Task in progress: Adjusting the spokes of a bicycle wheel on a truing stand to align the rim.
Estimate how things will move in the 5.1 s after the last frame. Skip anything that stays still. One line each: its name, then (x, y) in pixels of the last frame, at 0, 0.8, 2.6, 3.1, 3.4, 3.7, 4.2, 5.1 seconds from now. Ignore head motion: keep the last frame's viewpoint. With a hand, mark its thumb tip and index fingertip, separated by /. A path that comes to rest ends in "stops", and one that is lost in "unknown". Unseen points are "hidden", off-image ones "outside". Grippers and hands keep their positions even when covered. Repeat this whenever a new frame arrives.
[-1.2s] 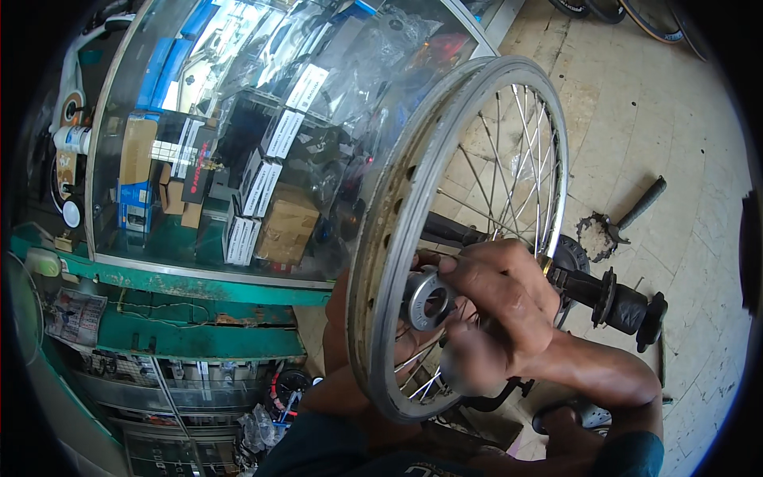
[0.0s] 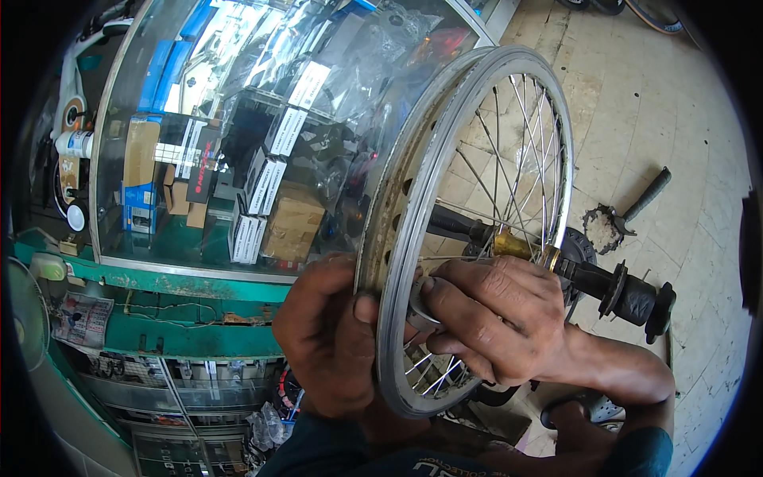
silver spoked bicycle wheel: (467, 229) (461, 235) (450, 215) (414, 246) (408, 256) (412, 257) (421, 253) (436, 239)
round metal spoke wrench: (423, 303) (425, 290) (625, 454) stops
steel pliers with dark handles: hidden hidden (624, 426) (652, 390) (558, 406) (508, 403) (500, 399) (478, 397)
left hand: (361, 296)/(368, 267) (347, 311)/(347, 270) (411, 385)/(416, 359) (437, 407)/(441, 374) (421, 407)/(423, 377) (425, 408)/(427, 376) (427, 408)/(424, 369) (423, 407)/(419, 382)
right hand: (429, 334)/(430, 285) (451, 294)/(447, 269) (587, 421)/(590, 427) (637, 420)/(639, 410) (568, 432)/(557, 412) (537, 426)/(524, 413) (529, 426)/(518, 408) (506, 432)/(499, 405)

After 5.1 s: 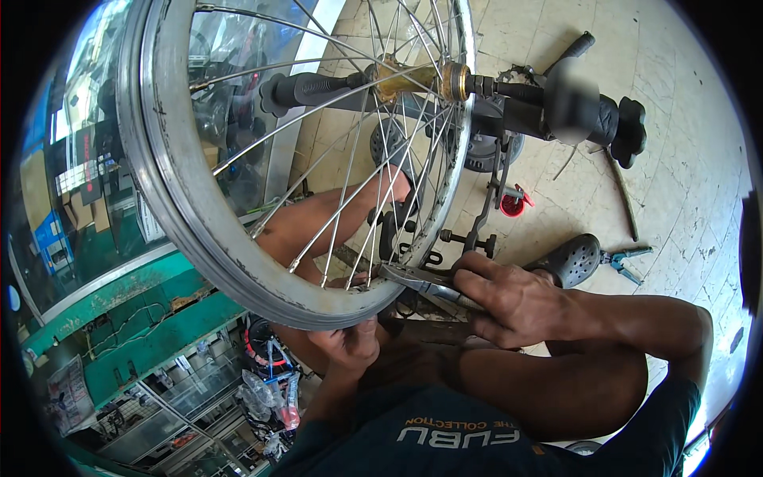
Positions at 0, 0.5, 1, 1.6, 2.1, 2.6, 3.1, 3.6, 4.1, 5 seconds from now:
silver spoked bicycle wheel: (322, 113) (325, 114) (357, 103) (364, 95) (339, 96) (328, 92) (344, 91) (343, 87) (337, 87) (333, 73)
steel pliers with dark handles: (434, 286) (436, 286) (448, 284) (451, 274) (423, 281) (414, 295) (420, 296) (421, 274) (445, 264) (375, 267)
left hand: (372, 314)/(356, 286) (366, 314)/(356, 286) (371, 296)/(368, 282) (365, 286)/(363, 273) (308, 292)/(302, 253) (296, 294)/(290, 243) (305, 290)/(308, 258) (316, 292)/(318, 252) (290, 282)/(304, 248) (221, 227)/(253, 212)
right hand: (481, 318)/(461, 288) (479, 318)/(460, 291) (485, 345)/(480, 324) (492, 348)/(496, 337) (465, 337)/(422, 312) (452, 363)/(425, 350) (471, 376)/(468, 371) (483, 368)/(477, 359) (498, 350)/(471, 335) (424, 352)/(382, 341)

